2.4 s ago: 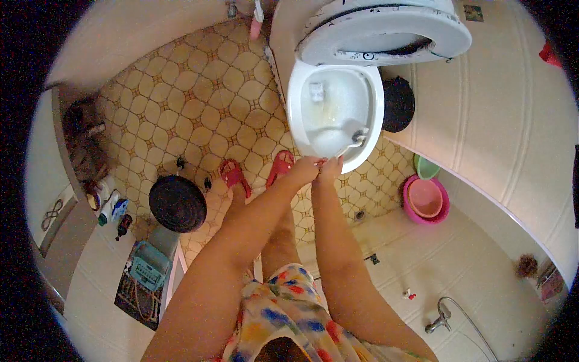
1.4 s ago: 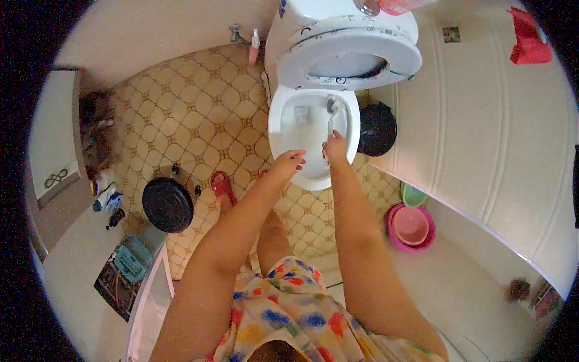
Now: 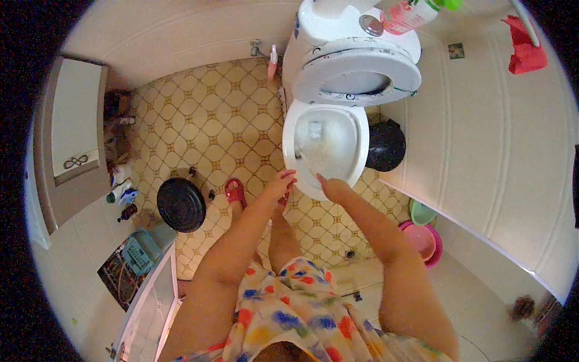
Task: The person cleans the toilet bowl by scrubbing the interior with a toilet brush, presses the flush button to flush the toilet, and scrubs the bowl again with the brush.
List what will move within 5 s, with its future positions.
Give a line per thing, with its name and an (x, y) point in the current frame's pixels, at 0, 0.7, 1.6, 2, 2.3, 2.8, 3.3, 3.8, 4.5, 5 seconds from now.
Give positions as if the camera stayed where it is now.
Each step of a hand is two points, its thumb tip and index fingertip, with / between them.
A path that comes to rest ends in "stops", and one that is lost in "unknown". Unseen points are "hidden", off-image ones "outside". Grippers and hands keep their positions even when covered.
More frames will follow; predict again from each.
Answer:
white toilet brush: (308, 167) (340, 190) (328, 174) (330, 166) (307, 140) (306, 137) (307, 146) (308, 168) (356, 146) (351, 163)
left hand: (293, 175)/(296, 173) (291, 180)/(294, 178) (288, 175)/(291, 174) (286, 180)/(290, 177) (289, 181)/(292, 180) (285, 182)/(290, 181) (288, 183)/(292, 181) (287, 187)/(291, 186) (286, 188)/(290, 186) (288, 194)/(292, 192)
right hand: (324, 187)/(320, 176) (356, 190)/(352, 183) (338, 188)/(338, 181) (336, 180)/(337, 175) (311, 153)/(307, 153) (308, 145)/(304, 147) (309, 159)/(306, 158) (314, 179)/(312, 175) (362, 164)/(364, 166) (367, 177)/(364, 172)

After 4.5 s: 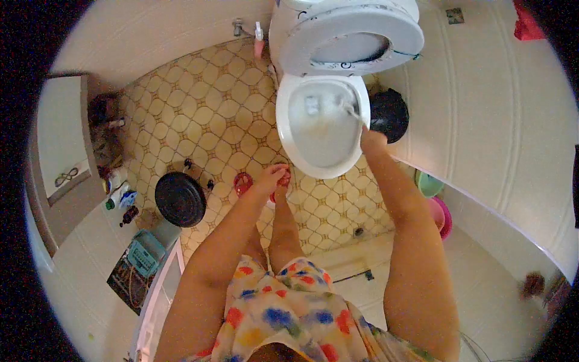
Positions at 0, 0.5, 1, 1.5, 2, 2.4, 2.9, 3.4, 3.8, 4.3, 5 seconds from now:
white toilet brush: (356, 118) (353, 137) (362, 151) (353, 153) (355, 152) (356, 150) (352, 151) (364, 148) (337, 139) (340, 145) (327, 127)
left hand: (284, 169)/(288, 167) (287, 176)/(291, 173) (303, 168)/(304, 164) (323, 176)/(321, 172) (325, 175)/(325, 170) (347, 173)/(345, 169) (339, 168)/(338, 164) (335, 164)/(333, 162) (333, 164)/(331, 161) (338, 166)/(336, 162) (329, 171)/(325, 169)
right hand: (365, 137)/(367, 139) (371, 150)/(368, 146) (373, 143)/(374, 142) (372, 145)/(371, 146) (372, 146)/(370, 146) (372, 145)/(368, 144) (369, 147)/(364, 145) (379, 144)/(374, 143) (357, 147)/(351, 142) (357, 150)/(353, 148) (342, 146)/(338, 140)

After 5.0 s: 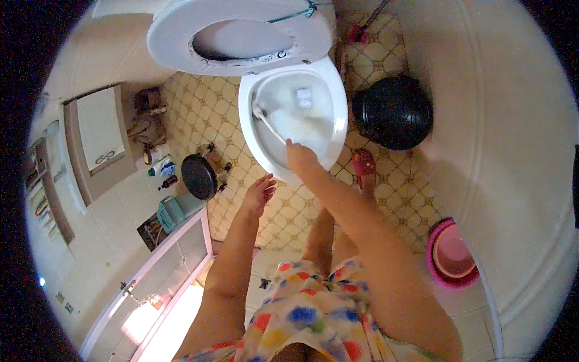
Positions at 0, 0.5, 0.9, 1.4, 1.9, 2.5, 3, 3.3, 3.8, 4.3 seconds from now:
white toilet brush: (273, 129) (285, 151) (292, 162) (307, 169) (268, 123) (307, 154) (285, 161) (279, 130) (306, 101) (309, 122)
left hand: (268, 179)/(272, 176) (269, 179)/(274, 174) (272, 183)/(277, 178) (275, 185)/(280, 180) (259, 184)/(264, 180) (253, 189)/(259, 184) (246, 193)/(251, 188) (244, 192)/(249, 187) stops
right hand: (293, 152)/(292, 144) (310, 162)/(307, 155) (311, 173)/(303, 166) (333, 178)/(327, 171) (289, 144)/(287, 136) (323, 161)/(328, 160) (300, 178)/(304, 174) (288, 148)/(293, 147) (318, 113)/(324, 110) (325, 133)/(330, 130)

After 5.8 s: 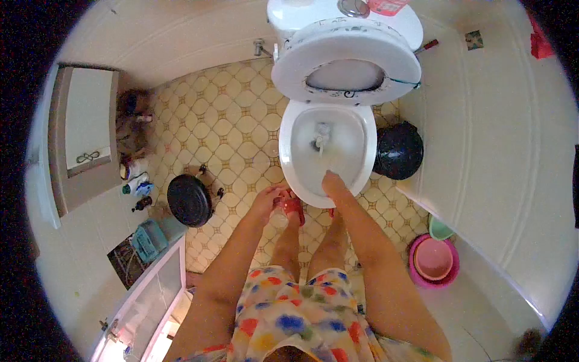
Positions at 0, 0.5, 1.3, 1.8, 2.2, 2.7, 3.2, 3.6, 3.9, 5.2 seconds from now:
white toilet brush: (324, 157) (333, 143) (326, 139) (329, 140) (310, 146) (315, 145) (317, 142) (338, 140) (330, 136) (323, 165)
left hand: (279, 189)/(285, 187) (286, 187)/(292, 185) (279, 191)/(283, 188) (279, 196)/(283, 193) (283, 195)/(287, 192) (289, 197)/(293, 195) (289, 193)/(295, 190) (286, 192)/(290, 189) (287, 190)/(292, 187) (297, 183)/(302, 180)
right hand: (326, 186)/(327, 182) (340, 153)/(337, 157) (332, 150)/(328, 148) (336, 149)/(332, 149) (315, 158)/(315, 160) (317, 158)/(314, 163) (306, 163)/(308, 163) (345, 150)/(342, 150) (336, 141)/(333, 139) (333, 187)/(333, 186)

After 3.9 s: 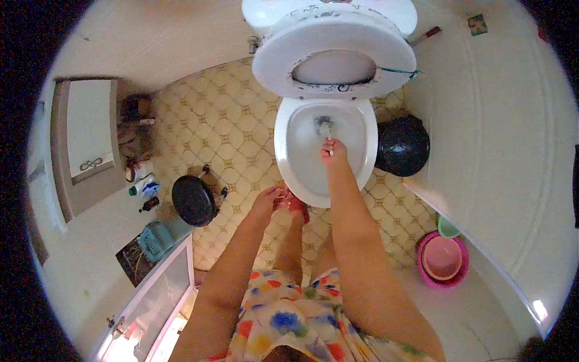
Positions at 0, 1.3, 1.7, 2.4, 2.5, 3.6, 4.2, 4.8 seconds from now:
white toilet brush: (327, 133) (320, 164) (319, 170) (341, 177) (355, 162) (352, 154) (339, 165) (338, 163)
left hand: (280, 191)/(285, 188) (290, 184)/(295, 181) (293, 175)/(297, 172) (285, 184)/(289, 178) (285, 185)/(289, 179) (288, 186)/(291, 179) (294, 197)/(296, 191) (302, 196)/(302, 191)
right hand: (333, 138)/(329, 136) (330, 187)/(331, 185) (329, 190)/(330, 187) (361, 181)/(364, 176) (363, 173)/(366, 169) (359, 173)/(363, 169) (349, 183)/(351, 180) (348, 180)/(349, 178)

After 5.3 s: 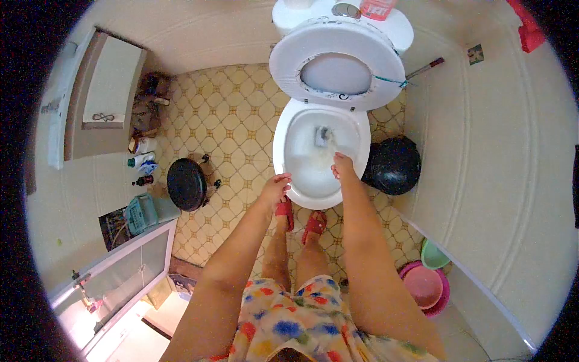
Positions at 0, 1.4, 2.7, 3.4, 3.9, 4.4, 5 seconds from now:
white toilet brush: (331, 147) (320, 196) (317, 171) (307, 170) (338, 142) (327, 143) (302, 156)
left hand: (289, 180)/(291, 177) (292, 191)/(295, 185) (277, 193)/(280, 189) (288, 191)/(290, 187) (292, 188)/(294, 184) (289, 179)/(291, 174) (280, 185)/(283, 181)
right hand: (333, 156)/(333, 154) (332, 209)/(332, 211) (321, 187)/(320, 183) (320, 191)/(315, 184) (340, 157)/(339, 154) (329, 146)/(329, 149) (305, 174)/(303, 175)

